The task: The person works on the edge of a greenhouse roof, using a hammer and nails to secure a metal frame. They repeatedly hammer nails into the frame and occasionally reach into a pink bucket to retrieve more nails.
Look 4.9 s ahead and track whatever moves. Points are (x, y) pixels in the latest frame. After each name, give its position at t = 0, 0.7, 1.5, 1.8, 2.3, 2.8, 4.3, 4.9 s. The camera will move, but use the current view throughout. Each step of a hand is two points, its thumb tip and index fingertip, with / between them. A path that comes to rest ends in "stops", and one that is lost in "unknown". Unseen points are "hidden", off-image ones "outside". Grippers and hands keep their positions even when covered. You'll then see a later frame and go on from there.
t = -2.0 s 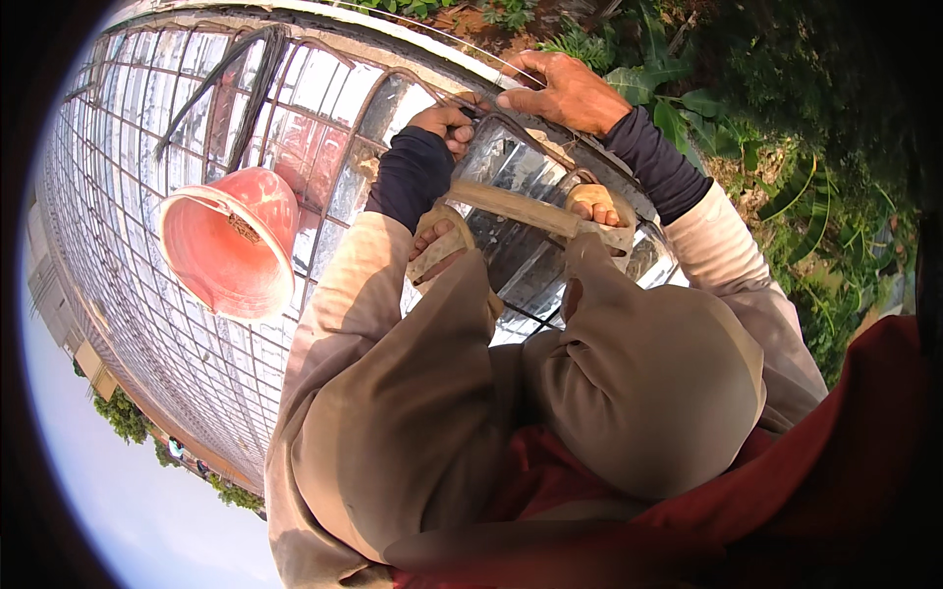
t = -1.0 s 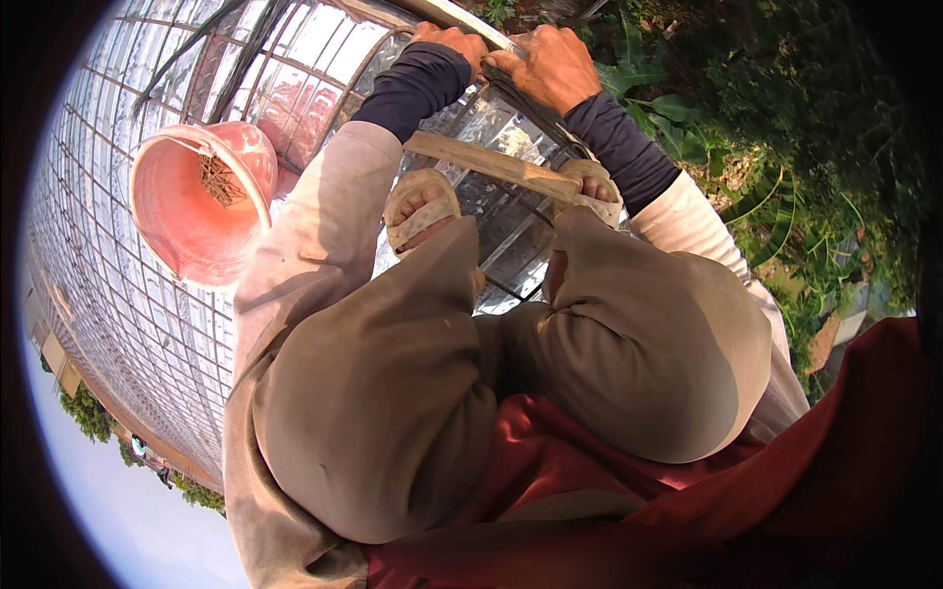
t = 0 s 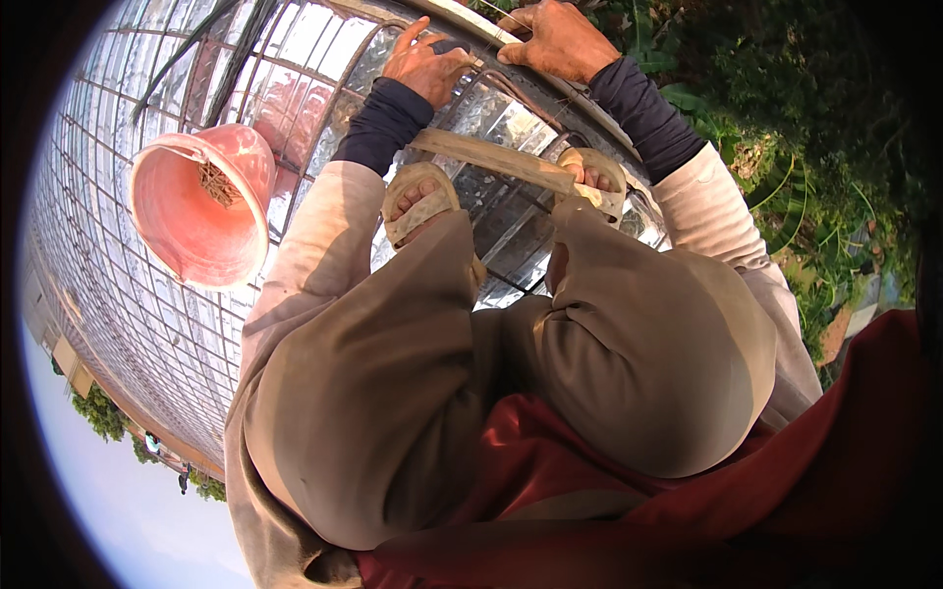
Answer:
thin metal tie wire: (497, 13) (497, 8) (493, 8) (492, 3) (498, 18) (504, 30) (483, 57) (483, 55)
left hand: (460, 69)/(464, 60) (462, 72)/(471, 61) (465, 63)/(464, 57) (467, 50)/(460, 44) (449, 75)/(462, 58) (455, 77)/(458, 56) (448, 41)/(449, 54) (477, 46)/(472, 61)
right hand: (507, 51)/(497, 32) (511, 47)/(504, 28) (509, 48)/(504, 32) (505, 44)/(507, 31) (554, 15)/(542, 9) (530, 35)/(513, 26) (493, 46)/(495, 54) (491, 43)/(503, 50)

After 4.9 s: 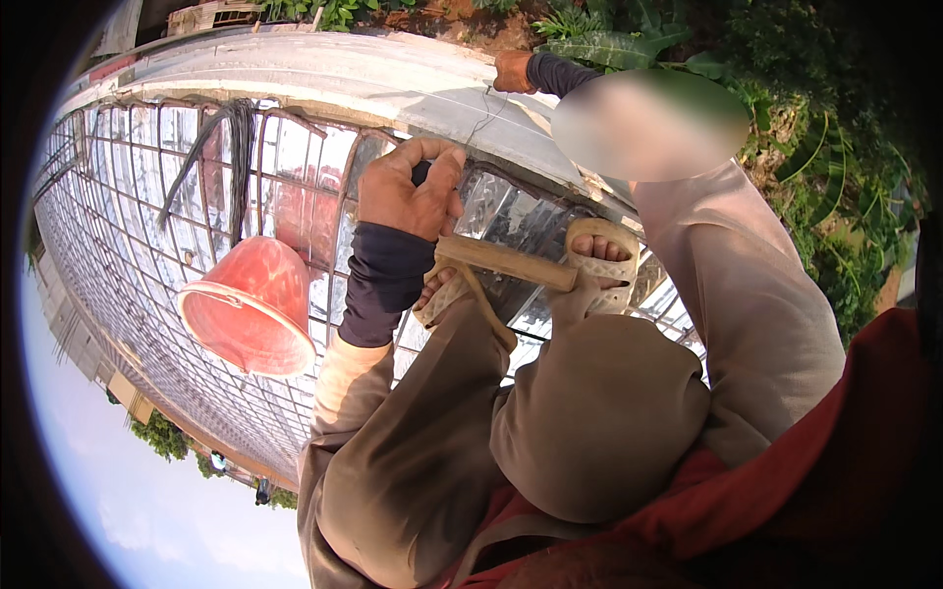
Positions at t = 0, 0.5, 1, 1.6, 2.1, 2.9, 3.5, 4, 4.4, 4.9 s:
thin metal tie wire: (482, 118) (485, 105) (461, 90) (398, 110) (386, 124) (430, 85) (386, 148) (406, 115) (394, 126) (397, 127)
left hand: (457, 155)/(458, 165) (453, 154)/(454, 166) (421, 168)/(414, 150) (358, 207)/(366, 197) (330, 204)/(338, 196) (374, 164)/(380, 159) (285, 183)/(289, 178) (237, 303)/(257, 300) (239, 318)/(258, 317) (244, 337)/(257, 326)
right hand: (495, 84)/(510, 88) (503, 57)/(512, 61) outside outside outside outside outside (513, 64)/(516, 66) (506, 91)/(511, 91) (505, 86)/(502, 87)

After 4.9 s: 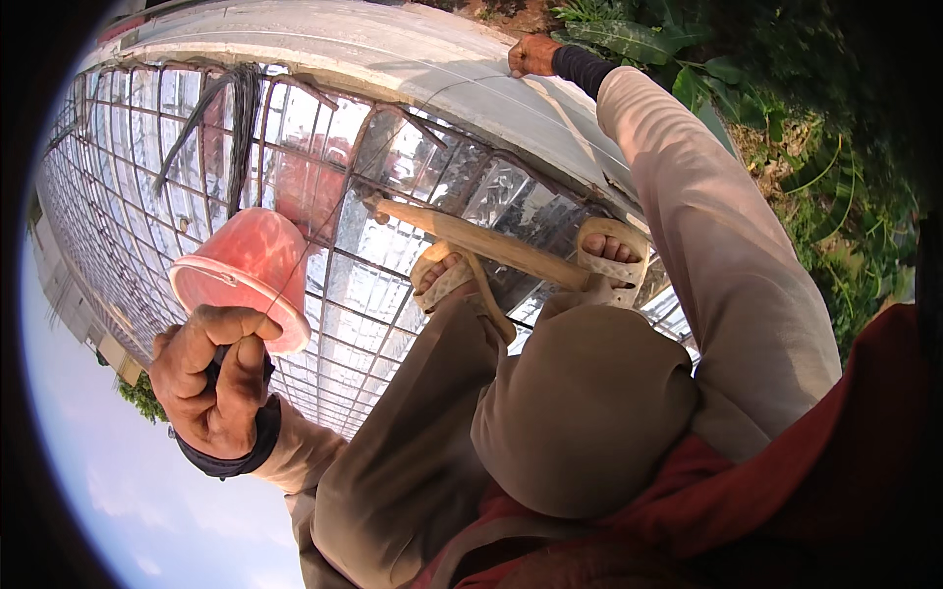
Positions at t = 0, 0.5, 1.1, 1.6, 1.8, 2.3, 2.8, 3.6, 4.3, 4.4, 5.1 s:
thin metal tie wire: (405, 110) (407, 128) (413, 114) (419, 117) (420, 111) (428, 101) hidden hidden (462, 131) (456, 121) (473, 124)
left hand: (243, 345)/(257, 333) (256, 351)/(268, 342) (258, 346)/(273, 337) (263, 347)/(277, 339) (263, 343)/(276, 338) (291, 342)/(304, 338) (383, 367)/(416, 273) (346, 306)/(354, 297) (379, 180)/(359, 155) (398, 172)/(390, 146) (453, 132)/(447, 96)
right hand: (518, 71)/(514, 72) (526, 79)/(524, 81) (507, 61)/(509, 61) (523, 61)/(528, 65) (519, 59)/(514, 61) (528, 73)/(529, 77) (521, 73)/(477, 47) (453, 247)/(429, 233) (498, 187)/(480, 184) (504, 161)/(484, 156) (510, 158)/(498, 140)

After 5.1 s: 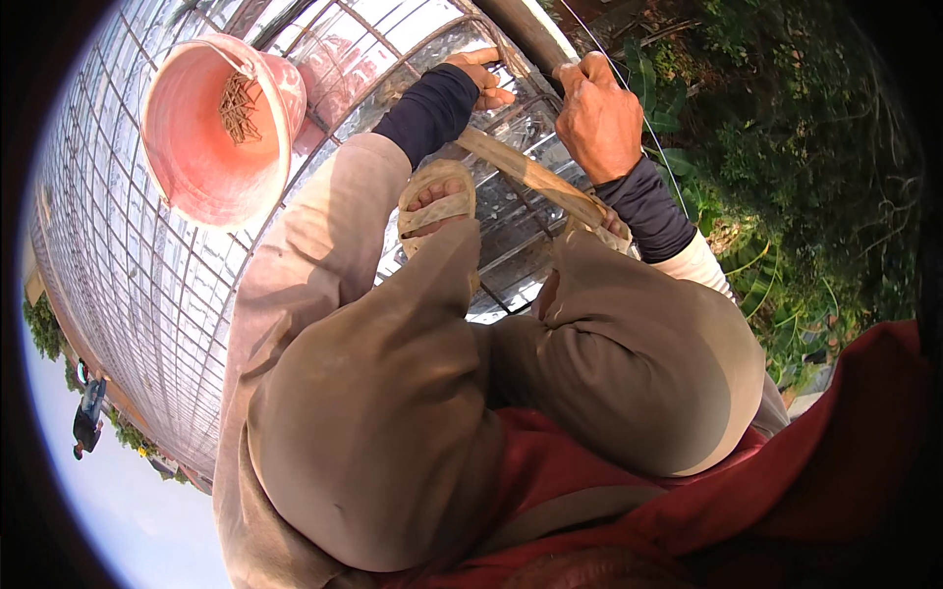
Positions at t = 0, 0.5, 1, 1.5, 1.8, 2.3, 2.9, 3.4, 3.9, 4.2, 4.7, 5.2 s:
thin metal tie wire: (530, 74) (524, 79) (546, 80) (549, 96) (532, 79) (508, 89) (512, 98) (513, 87) (511, 86) (520, 86) hidden hidden
left hand: (497, 81)/(499, 55) (497, 95)/(498, 91) (497, 98)/(496, 95) (454, 117)/(458, 117) (454, 115)/(463, 113) (414, 140)/(424, 129) (410, 163)/(427, 155) (416, 159)/(425, 151) (397, 165)/(416, 157) (426, 185)/(440, 177) (421, 171)/(436, 166) (411, 176)/(425, 173)
right hand: (568, 100)/(567, 81) (558, 87)/(546, 65) (591, 85)/(588, 73) (623, 98)/(620, 81) (612, 64)/(606, 50) (588, 81)/(583, 61) (582, 81)/(575, 69) (589, 74)/(579, 63) (579, 59)/(577, 57) (602, 54)/(590, 42) (501, 140)/(489, 108) (468, 145)/(474, 137)

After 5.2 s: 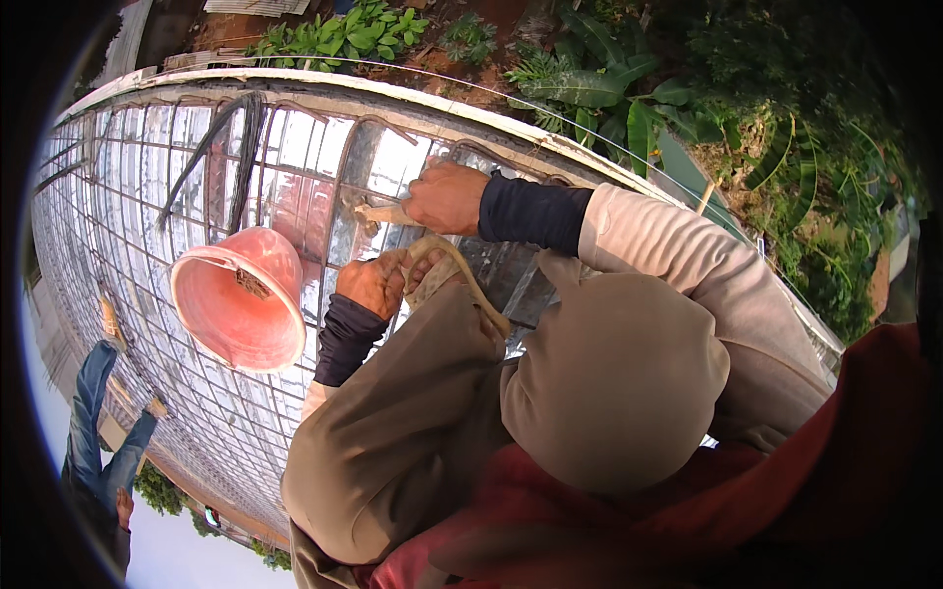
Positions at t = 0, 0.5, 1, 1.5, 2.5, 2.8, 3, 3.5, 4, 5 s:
left hand: (395, 269)/(405, 261) (307, 200)/(328, 188) (455, 100)/(451, 88) (449, 138)/(444, 124) (445, 135)/(450, 120) (436, 146)/(443, 126) (438, 152)/(433, 129) (439, 151)/(440, 159) (442, 152)/(429, 173) (429, 164)/(427, 162)
right hand: (428, 218)/(430, 208) (415, 197)/(408, 182) (463, 177)/(456, 180) (470, 209)/(450, 187) (495, 122)/(472, 105) (491, 132)/(468, 111) (497, 135)/(471, 103) (495, 128)/(469, 105) (492, 132)/(468, 106) (545, 81)/(536, 45)

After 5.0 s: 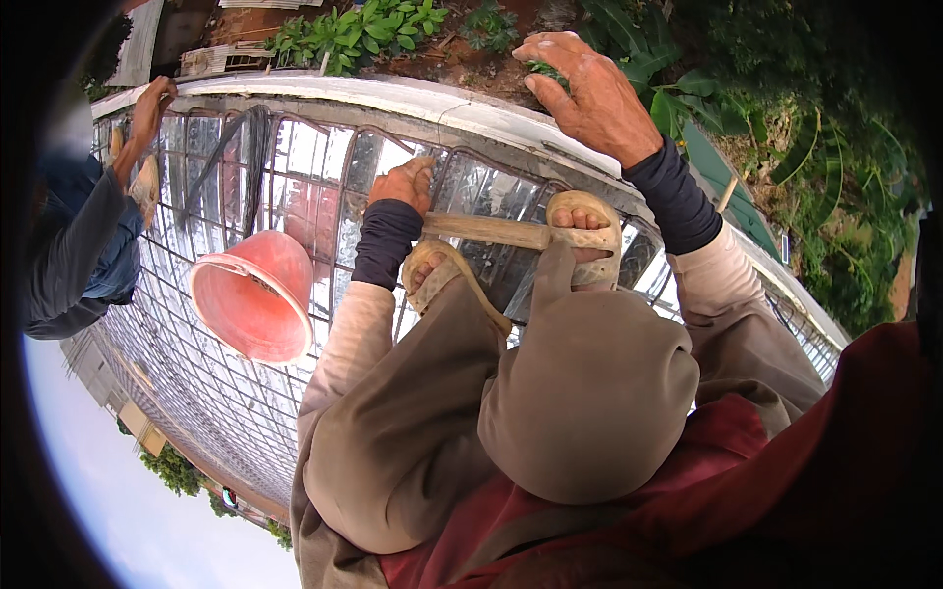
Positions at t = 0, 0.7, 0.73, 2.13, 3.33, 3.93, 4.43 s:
left hand: (431, 169)/(431, 165) (442, 182)/(438, 179) (443, 182)/(439, 178) (435, 165)/(434, 162) (444, 117)/(445, 135) (441, 119)/(445, 129) (434, 130)/(440, 128)
right hand: (534, 90)/(525, 53) (488, 140)/(492, 105) (488, 139)/(492, 104) (478, 126)/(467, 86) (461, 171)/(463, 137) (459, 164)/(457, 130) (457, 172)/(456, 134)

